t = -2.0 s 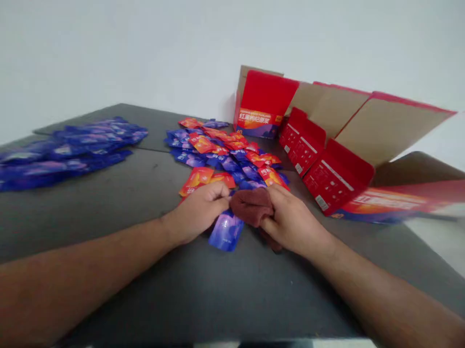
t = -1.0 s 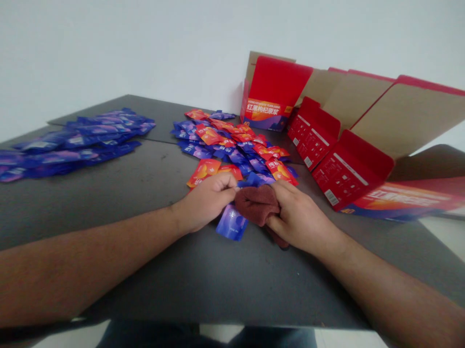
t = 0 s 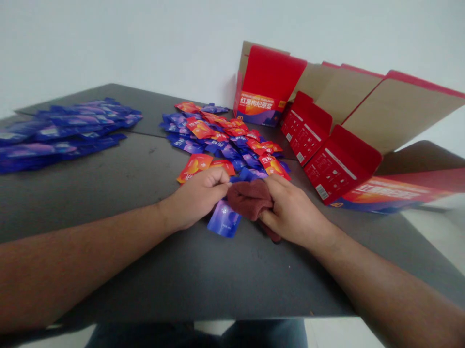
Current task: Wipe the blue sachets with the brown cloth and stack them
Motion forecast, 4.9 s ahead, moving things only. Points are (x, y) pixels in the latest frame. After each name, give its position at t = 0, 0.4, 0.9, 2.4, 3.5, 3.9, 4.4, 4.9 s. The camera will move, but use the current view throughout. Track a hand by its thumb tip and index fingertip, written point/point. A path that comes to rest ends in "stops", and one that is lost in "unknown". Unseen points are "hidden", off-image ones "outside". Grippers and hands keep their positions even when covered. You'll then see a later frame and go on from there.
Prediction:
brown cloth: (250, 199) (251, 196) (245, 209) (247, 204) (242, 210) (242, 212) (237, 233) (244, 210)
blue sachet: (227, 215) (228, 213) (223, 217) (224, 215) (230, 195) (232, 189) (232, 196) (234, 187)
right hand: (261, 207)/(260, 202) (263, 204)/(261, 198) (260, 211)/(257, 207) (262, 209)/(258, 204) (255, 215)/(251, 209) (256, 216)/(251, 209) (253, 224)/(244, 215) (259, 212)/(253, 205)

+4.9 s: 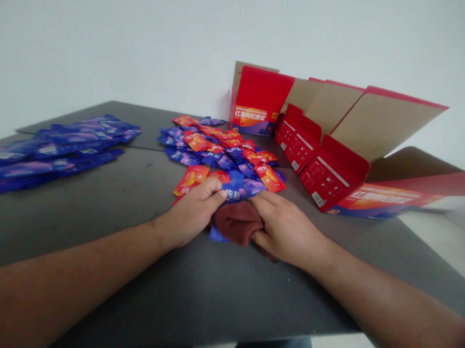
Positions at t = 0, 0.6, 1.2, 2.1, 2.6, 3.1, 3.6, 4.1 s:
brown cloth: (238, 222) (239, 224) (237, 226) (242, 215) (245, 209) (244, 211) (239, 226) (236, 236)
blue sachet: (228, 200) (228, 202) (228, 203) (222, 228) (224, 224) (224, 225) (228, 204) (228, 208)

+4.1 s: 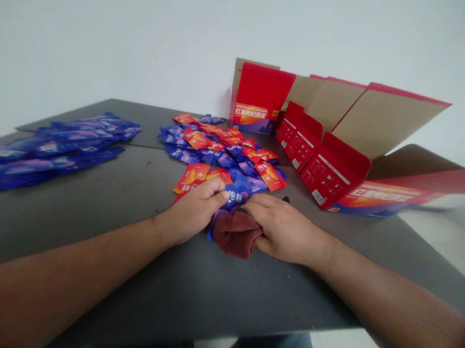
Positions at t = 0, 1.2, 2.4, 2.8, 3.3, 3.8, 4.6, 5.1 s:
brown cloth: (237, 233) (239, 222) (269, 202) (268, 201) (265, 189) (254, 198) (252, 198) (244, 215)
blue sachet: (228, 205) (228, 201) hidden (233, 217) (233, 215) (234, 220) (232, 220) (225, 226)
right hand: (253, 227)/(245, 219) (253, 223)/(248, 216) (261, 198)/(257, 192) (258, 198)/(251, 191) (261, 196)/(257, 181) (263, 208)/(262, 202) (262, 209)/(259, 203) (259, 220)/(254, 215)

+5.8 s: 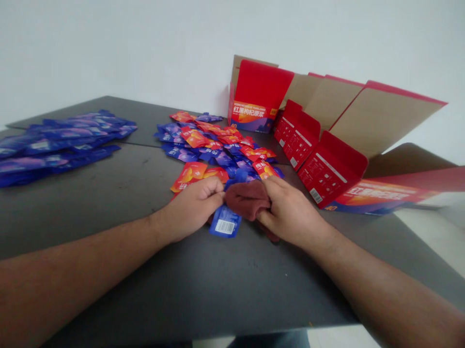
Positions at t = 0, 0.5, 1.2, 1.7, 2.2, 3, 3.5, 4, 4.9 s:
brown cloth: (248, 199) (243, 208) (247, 199) (246, 203) (244, 209) (245, 208) (255, 191) (251, 196) (241, 219)
blue sachet: (227, 217) (222, 221) (227, 218) (225, 221) (223, 225) (223, 226) (229, 215) (227, 215) (220, 230)
right hand: (258, 211)/(255, 204) (254, 217)/(252, 210) (255, 211)/(253, 204) (256, 212)/(252, 204) (256, 210)/(253, 202) (256, 213)/(252, 205) (260, 198)/(247, 183) (259, 206)/(254, 197) (257, 216)/(253, 210)

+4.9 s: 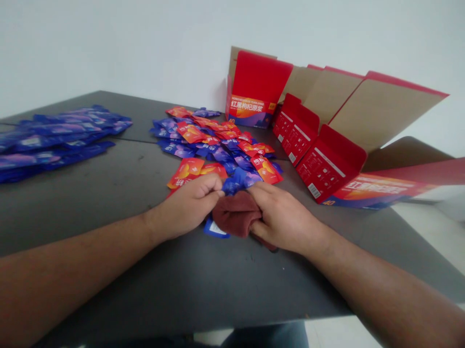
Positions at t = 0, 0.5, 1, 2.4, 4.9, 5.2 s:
brown cloth: (237, 214) (239, 208) (241, 202) (240, 210) (245, 198) (261, 184)
blue sachet: (216, 225) (226, 212) (220, 220) (218, 226) outside hidden
left hand: (223, 193)/(215, 199) (226, 195)/(217, 202) (224, 194)/(215, 200) (225, 196)/(216, 203) outside (65, 173)/(77, 164)

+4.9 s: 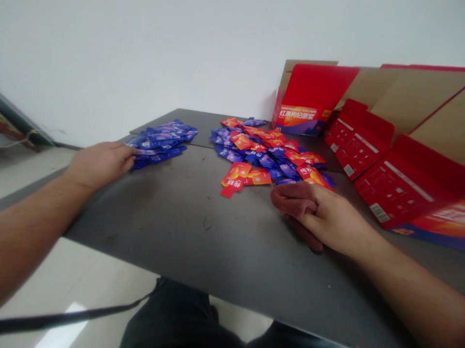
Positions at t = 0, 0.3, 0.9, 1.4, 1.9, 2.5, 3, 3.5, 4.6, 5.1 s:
brown cloth: (294, 204) (312, 193) (348, 171) (354, 171) (334, 182) (316, 191) (297, 199) (286, 211) (287, 207) (281, 222)
blue sachet: (296, 188) (296, 188) (296, 188) (302, 194) (276, 216) (275, 218) (276, 216) (275, 195) (270, 218) (277, 198)
left hand: (141, 158)/(139, 158) (175, 166)/(177, 161) (296, 188)/(290, 183) (309, 206)/(296, 187) (282, 230)/(270, 205) (277, 202)/(269, 206) (281, 195)/(275, 199) (277, 196)/(270, 197) stops

